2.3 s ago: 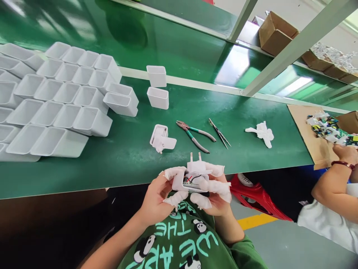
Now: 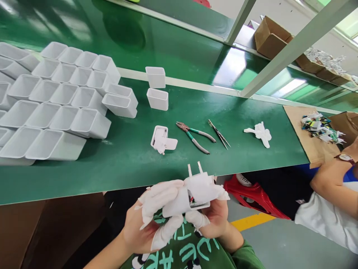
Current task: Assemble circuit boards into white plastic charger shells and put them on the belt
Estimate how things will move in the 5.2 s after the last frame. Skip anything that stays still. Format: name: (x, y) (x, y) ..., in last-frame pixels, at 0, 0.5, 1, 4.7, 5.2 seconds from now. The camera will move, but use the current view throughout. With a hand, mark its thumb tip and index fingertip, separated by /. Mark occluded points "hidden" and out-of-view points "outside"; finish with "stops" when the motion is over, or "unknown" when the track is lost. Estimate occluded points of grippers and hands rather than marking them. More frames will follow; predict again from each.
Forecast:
white charger shell with wired plug: (187, 197) (187, 203) (190, 189) hidden (171, 211)
left hand: (177, 214)/(180, 190) (172, 217)/(170, 194) (179, 219)/(169, 186) unknown
right hand: (189, 217)/(197, 192) (183, 219)/(196, 196) (202, 198)/(190, 179) unknown

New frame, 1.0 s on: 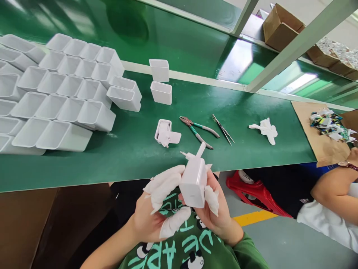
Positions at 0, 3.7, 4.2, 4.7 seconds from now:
white charger shell with wired plug: (194, 182) hidden (174, 203) (178, 176)

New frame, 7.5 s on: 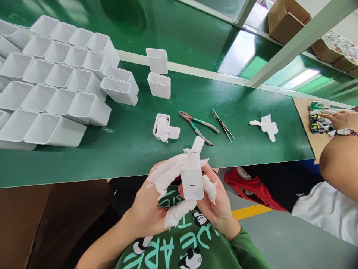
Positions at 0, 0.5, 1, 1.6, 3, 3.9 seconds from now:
white charger shell with wired plug: (192, 178) (188, 175) hidden (227, 7) (183, 15) (183, 15)
white charger shell with wired plug: (163, 127) (163, 127) (163, 127) (165, 127) (170, 179) (172, 184)
green-handled pliers: (196, 123) (196, 123) (196, 123) (196, 123) (196, 169) (197, 172)
left hand: (190, 195)/(191, 165) (188, 194)/(182, 159) (160, 168)/(148, 144) (169, 138)/(165, 113) (162, 165)/(171, 155) (162, 168)/(171, 159)
right hand: (202, 176)/(192, 164) (197, 174)/(186, 163) (226, 114)/(225, 106) (206, 76)/(208, 65) (219, 185)/(205, 179) (214, 191)/(216, 191)

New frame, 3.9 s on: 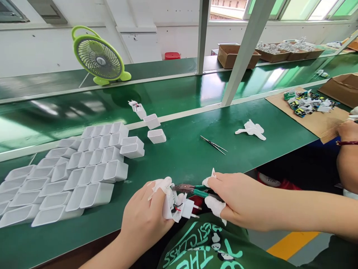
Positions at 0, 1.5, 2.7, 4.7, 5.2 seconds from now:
white charger shell with wired plug: (173, 203) (181, 205) (178, 196) hidden hidden
green-handled pliers: (195, 190) (201, 194) (198, 191) (184, 221) (183, 217)
left hand: (167, 196)/(171, 185) (173, 200)/(178, 197) (176, 189)/(173, 189) unknown
right hand: (211, 201)/(215, 201) (218, 203)/(214, 198) (221, 205)/(213, 202) (208, 215)/(202, 219) (207, 215)/(203, 217)

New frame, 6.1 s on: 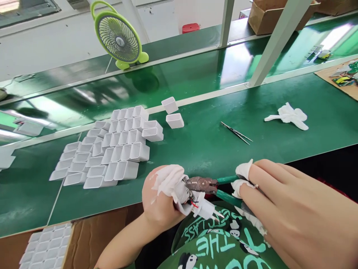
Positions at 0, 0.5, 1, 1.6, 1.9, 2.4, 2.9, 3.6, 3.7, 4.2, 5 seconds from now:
white charger shell with wired plug: (185, 196) (192, 192) (195, 185) (195, 220) (196, 227) (199, 230) (187, 183) (175, 149) (182, 148) (186, 161) (195, 141)
green-handled pliers: (216, 187) (215, 181) (212, 175) (219, 200) (219, 206) (224, 210) (206, 173) (220, 130) stops
left hand: (186, 185)/(184, 173) (187, 183)/(189, 171) (184, 180)/(193, 170) (175, 200)/(185, 198) (176, 206)/(185, 210) (178, 206)/(189, 208) (173, 179)/(183, 171) (190, 153)/(185, 135) (197, 156)/(192, 133) (190, 165)/(189, 129) (192, 159)/(185, 129)
right hand: (248, 212)/(234, 197) (245, 208)/(231, 191) (234, 186)/(225, 178) (259, 212)/(238, 205) (260, 217)/(238, 210) (264, 215)/(242, 209) (236, 176)/(221, 180) (228, 135)/(219, 132) (225, 133)/(218, 131) (190, 162)/(180, 148) (195, 147)/(199, 132)

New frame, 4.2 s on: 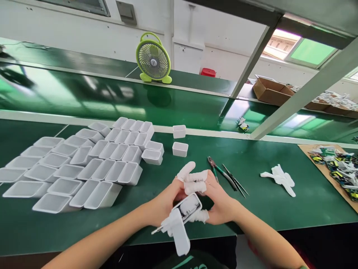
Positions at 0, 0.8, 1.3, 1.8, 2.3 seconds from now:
white charger shell with wired plug: (186, 210) (200, 187) (192, 186) (194, 188) (194, 191)
left hand: (190, 218)/(195, 168) (194, 209)/(195, 171) (188, 181)/(194, 174) (187, 179)/(194, 175) (186, 178)/(194, 176)
right hand: (190, 213)/(185, 193) (199, 194)/(204, 175) (200, 176)/(183, 193) (198, 179)/(180, 198) (199, 182)/(180, 199)

